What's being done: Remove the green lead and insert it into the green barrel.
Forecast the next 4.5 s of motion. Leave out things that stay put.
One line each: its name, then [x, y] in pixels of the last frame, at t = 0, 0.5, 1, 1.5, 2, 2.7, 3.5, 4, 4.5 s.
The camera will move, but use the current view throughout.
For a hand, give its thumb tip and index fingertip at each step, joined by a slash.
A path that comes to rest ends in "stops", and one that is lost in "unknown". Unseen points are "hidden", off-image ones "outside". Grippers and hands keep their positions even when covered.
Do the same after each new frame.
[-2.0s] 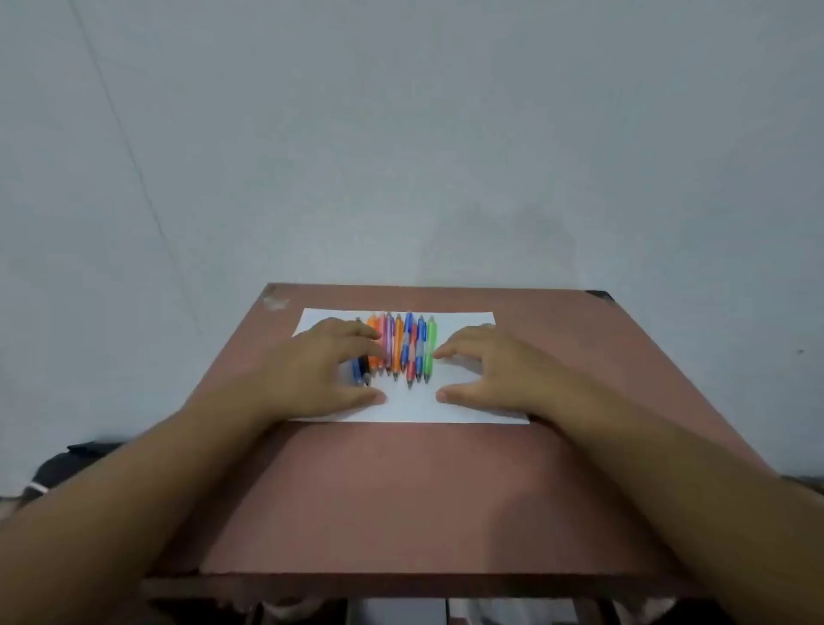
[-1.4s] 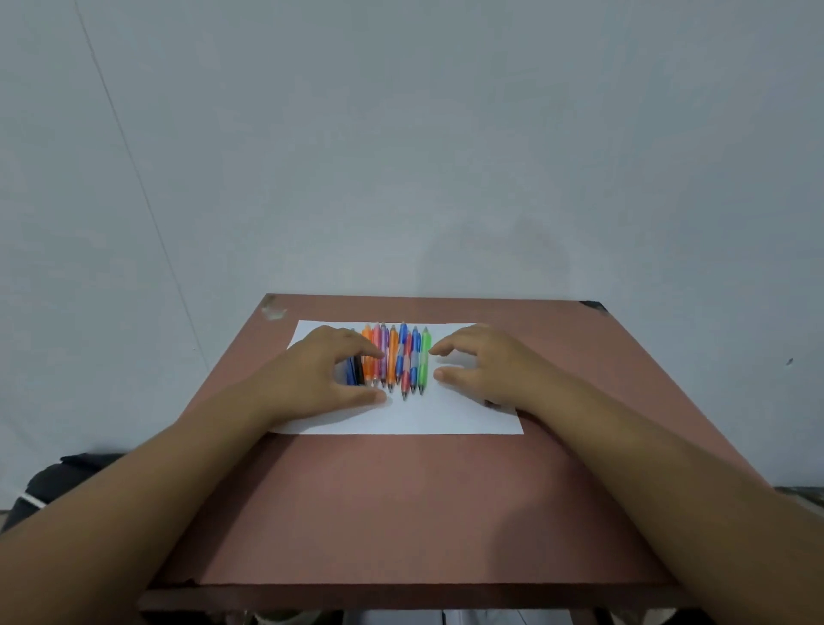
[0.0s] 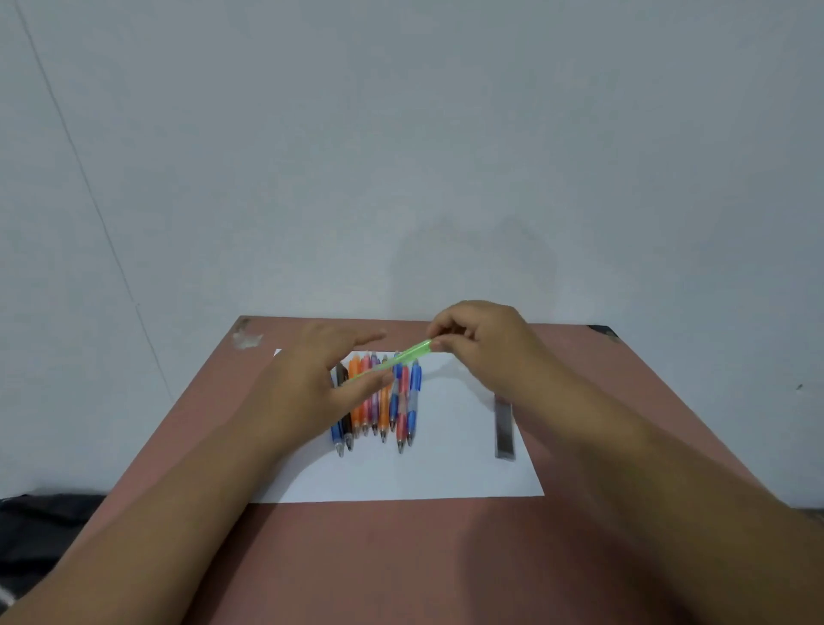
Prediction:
green mechanical pencil: [402, 357] [382, 350] [371, 353] [374, 362] [377, 363] [373, 361] [381, 347] [409, 342] [402, 353]
tiny pencil eraser: hidden hidden [406, 344] [409, 356] [415, 354] [449, 385] stops
left hand: [391, 372]/[385, 333] [374, 353]/[375, 343] [368, 360]/[370, 350] [373, 369]/[374, 359] [375, 370]/[377, 359] [370, 366]/[372, 354] [376, 359]/[371, 334] [387, 384]/[386, 369] [391, 387]/[386, 372]
right hand: [435, 341]/[430, 344] [419, 337]/[416, 336] [454, 354]/[444, 339] [447, 362]/[441, 328] [420, 354]/[416, 350] [453, 376]/[452, 385] [428, 339]/[421, 331] [450, 334]/[444, 329] [442, 351]/[438, 349]

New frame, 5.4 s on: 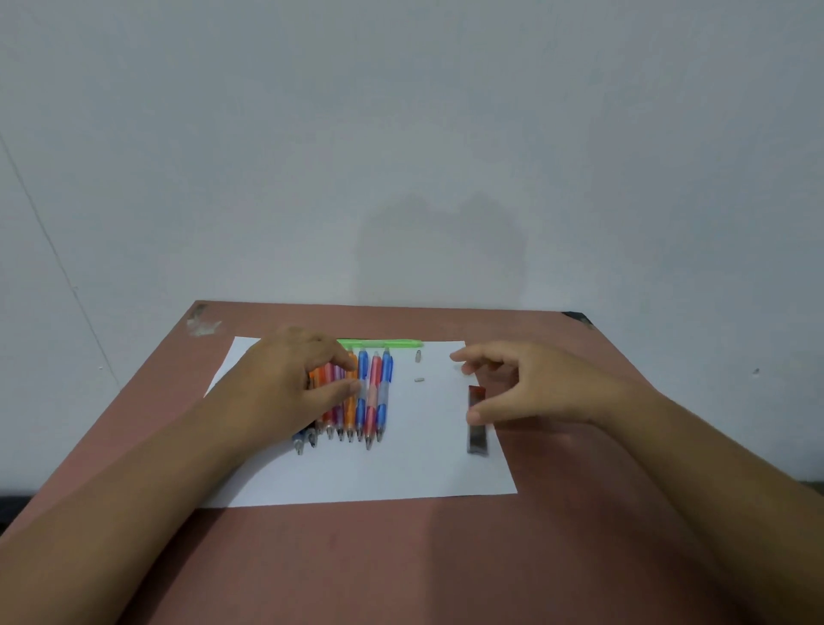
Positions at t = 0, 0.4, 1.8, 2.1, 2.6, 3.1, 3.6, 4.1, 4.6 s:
red-capped lead case: [478, 423] [467, 407] [394, 333] [414, 347] [413, 353] [393, 384] [394, 387] [429, 336] [413, 341]
left hand: [358, 384]/[355, 364] [366, 384]/[365, 368] [390, 356]/[376, 359] [349, 318]/[368, 312] [362, 303]/[392, 272] [374, 319]/[396, 324] [377, 321]/[374, 319] [335, 289]/[394, 346] [329, 302]/[404, 371]
right hand: [468, 420]/[450, 356] [465, 450]/[454, 326] [404, 330]/[393, 319] [424, 327]/[392, 327] [416, 330]/[384, 333] [390, 356]/[359, 362] [393, 369]/[360, 369] [428, 348]/[409, 318] [440, 340]/[405, 292]

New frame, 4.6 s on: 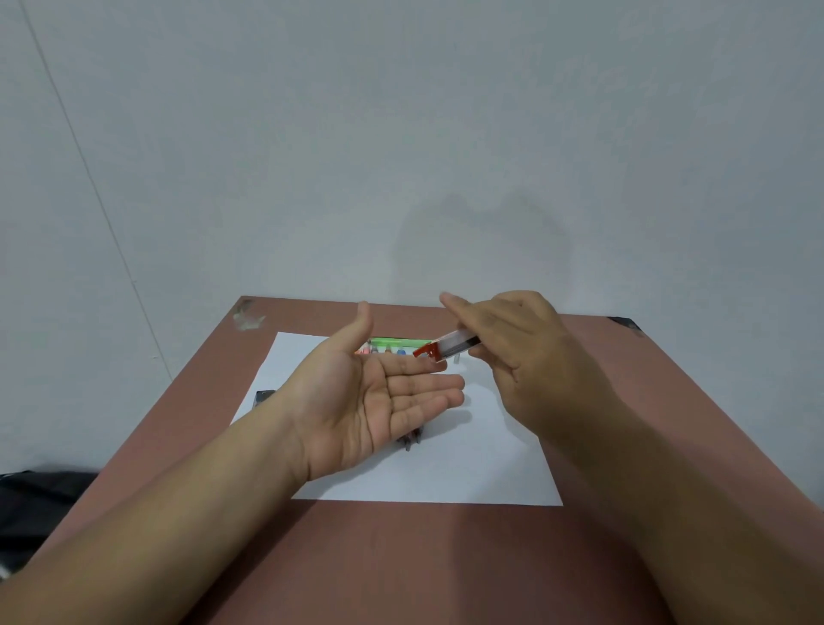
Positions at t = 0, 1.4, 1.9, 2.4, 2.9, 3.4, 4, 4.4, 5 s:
red-capped lead case: [456, 341] [446, 336] [455, 333] [465, 342] [476, 346] [478, 350] [478, 354] [475, 354] [471, 385]
thin pencil lead: hidden hidden [407, 363] [407, 349] [424, 345] [425, 347] [404, 318] [392, 322] [390, 337]
left hand: [372, 300]/[445, 373] [366, 293]/[446, 367] [369, 296]/[445, 365] [379, 296]/[423, 341] [394, 334]/[400, 344] [396, 333]/[401, 350] [375, 319]/[382, 335] [359, 307]/[368, 327] [360, 311]/[362, 334]
right hand: [482, 342]/[448, 291] [512, 323]/[419, 293] [518, 323]/[446, 317] [490, 350]/[452, 319] [489, 355]/[466, 322] [490, 358]/[469, 325] [474, 359]/[470, 329] [471, 362]/[476, 306] [466, 382]/[446, 338]

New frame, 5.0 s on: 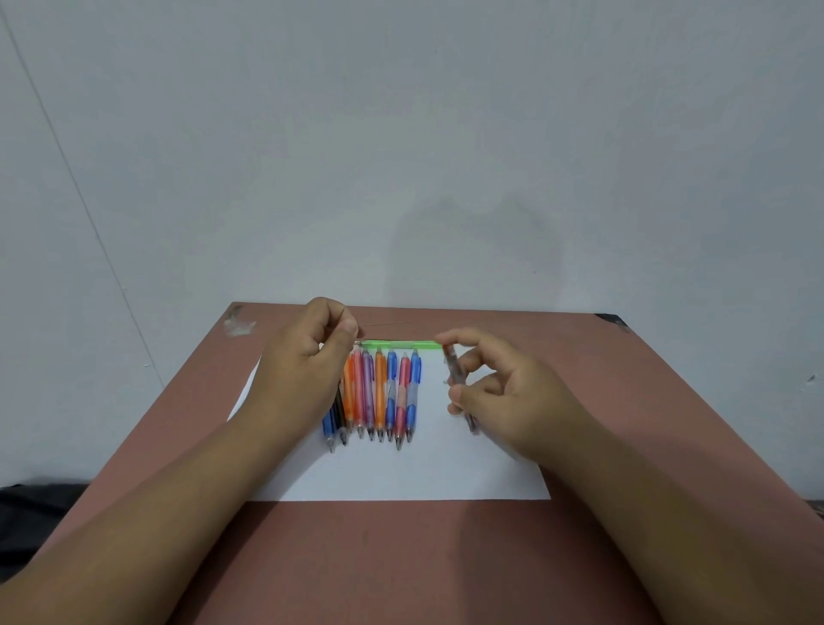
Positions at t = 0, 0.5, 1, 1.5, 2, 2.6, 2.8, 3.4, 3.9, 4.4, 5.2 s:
green mechanical pencil: [402, 344] [402, 344] [402, 344] [411, 344] [416, 316] [426, 349] [433, 353] [435, 354] [436, 352] [414, 338] [399, 337]
red-capped lead case: [460, 384] [459, 427] stops
tiny pencil eraser: [448, 381] [448, 381] [448, 381] [448, 381] [448, 381] [448, 381] [448, 381] [448, 381] [448, 381] [448, 381] [452, 339]
thin pencil lead: [379, 339] [419, 352] [435, 362] [474, 345] [475, 345] [470, 350] [466, 358] [460, 353] hidden hidden hidden
left hand: [348, 314]/[350, 337] [388, 341]/[384, 355] [404, 332]/[408, 340] [407, 329]/[404, 323] [400, 313]/[404, 310] [413, 347]/[422, 336] [425, 351]/[435, 344] [432, 357]/[433, 355] [431, 357]/[440, 343] [418, 344]/[422, 328] [388, 340]/[401, 325]
right hand: [455, 381]/[433, 338] [448, 378]/[443, 354] [460, 366]/[455, 374] [481, 355]/[477, 356] [490, 344]/[485, 346] [498, 346]/[484, 337] [492, 351]/[479, 342] [481, 356]/[471, 344] [476, 352]/[472, 338] [484, 348]/[473, 337] [467, 340]/[456, 347]

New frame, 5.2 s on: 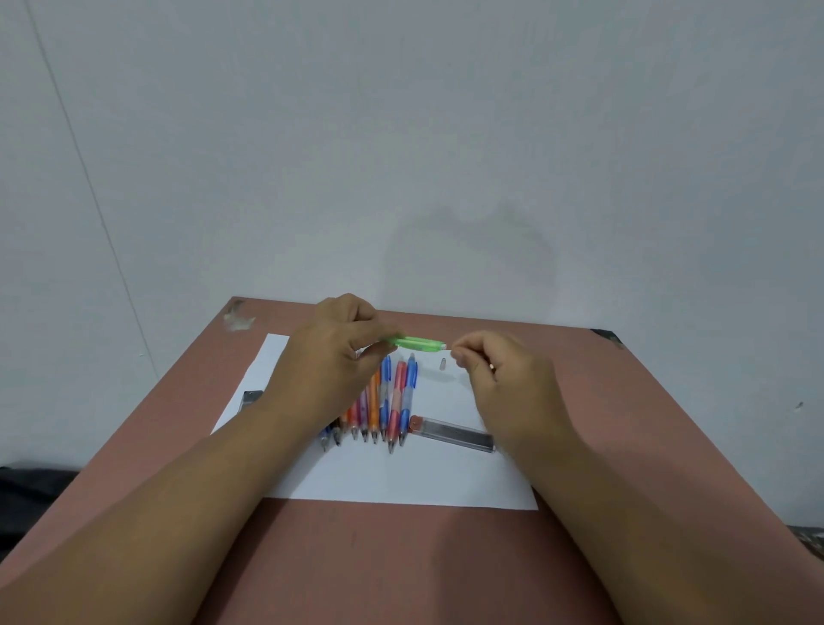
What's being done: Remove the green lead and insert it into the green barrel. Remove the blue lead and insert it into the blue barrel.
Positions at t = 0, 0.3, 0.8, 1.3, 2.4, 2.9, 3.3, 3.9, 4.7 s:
green mechanical pencil: [398, 341] [399, 344] [406, 350] [395, 339] [401, 351] [404, 352] [406, 354] [426, 357] [539, 366]
small clear pencil cap: [443, 363] [443, 363] [443, 363] [443, 363] [461, 348] [457, 345] [454, 351] [472, 347] [593, 328]
left hand: [386, 344]/[400, 329] [388, 345]/[402, 334] [391, 353]/[406, 340] [381, 340]/[393, 326] [392, 352]/[401, 335] [397, 354]/[406, 334] [400, 357]/[409, 339] [420, 370]/[426, 347] [435, 370]/[450, 382]
right hand: [464, 348]/[453, 354] [471, 347]/[460, 344] [465, 349]/[459, 346] [445, 365]/[443, 347] [467, 348]/[467, 335] [464, 354]/[464, 342] [461, 353]/[461, 344] [449, 362]/[445, 348] [588, 326]/[581, 347]

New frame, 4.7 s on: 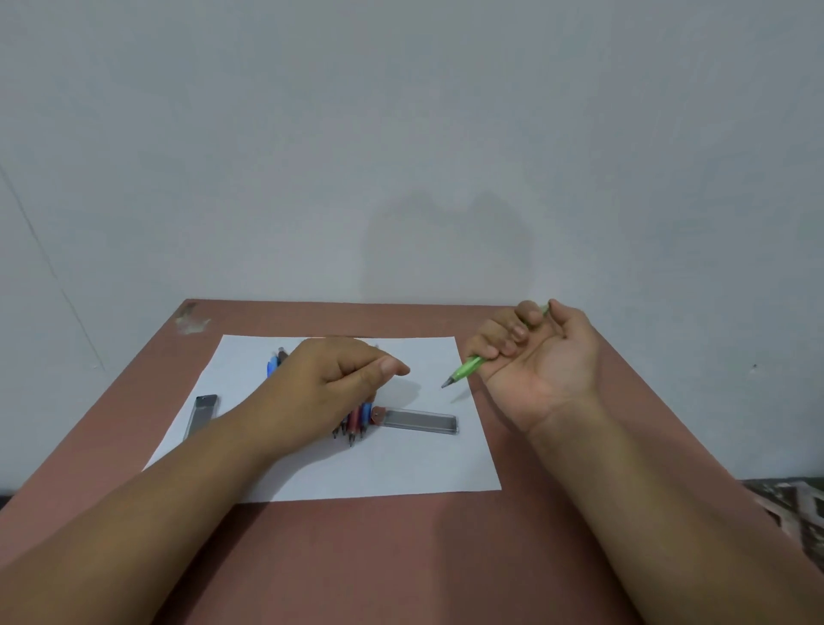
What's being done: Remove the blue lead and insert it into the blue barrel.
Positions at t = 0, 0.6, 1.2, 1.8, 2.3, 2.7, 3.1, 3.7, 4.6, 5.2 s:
green mechanical pencil: [497, 347] [495, 350] [486, 337] [476, 332] stops
small clear pencil cap: [548, 305] [550, 313] [535, 295] hidden hidden hidden hidden hidden hidden hidden
left hand: [390, 358]/[408, 370] [399, 353]/[419, 379] [373, 331]/[396, 363] [353, 291]/[412, 360] [364, 303]/[411, 366] [365, 303]/[413, 369] [365, 305]/[411, 370] [368, 307]/[412, 372] [369, 338]/[404, 372] [403, 380]/[403, 367]
right hand: [543, 303]/[536, 325] [543, 310]/[536, 332] [529, 295]/[519, 317] [519, 294]/[512, 311] [514, 299]/[507, 319] [517, 300]/[508, 323] [518, 301]/[510, 320] stops

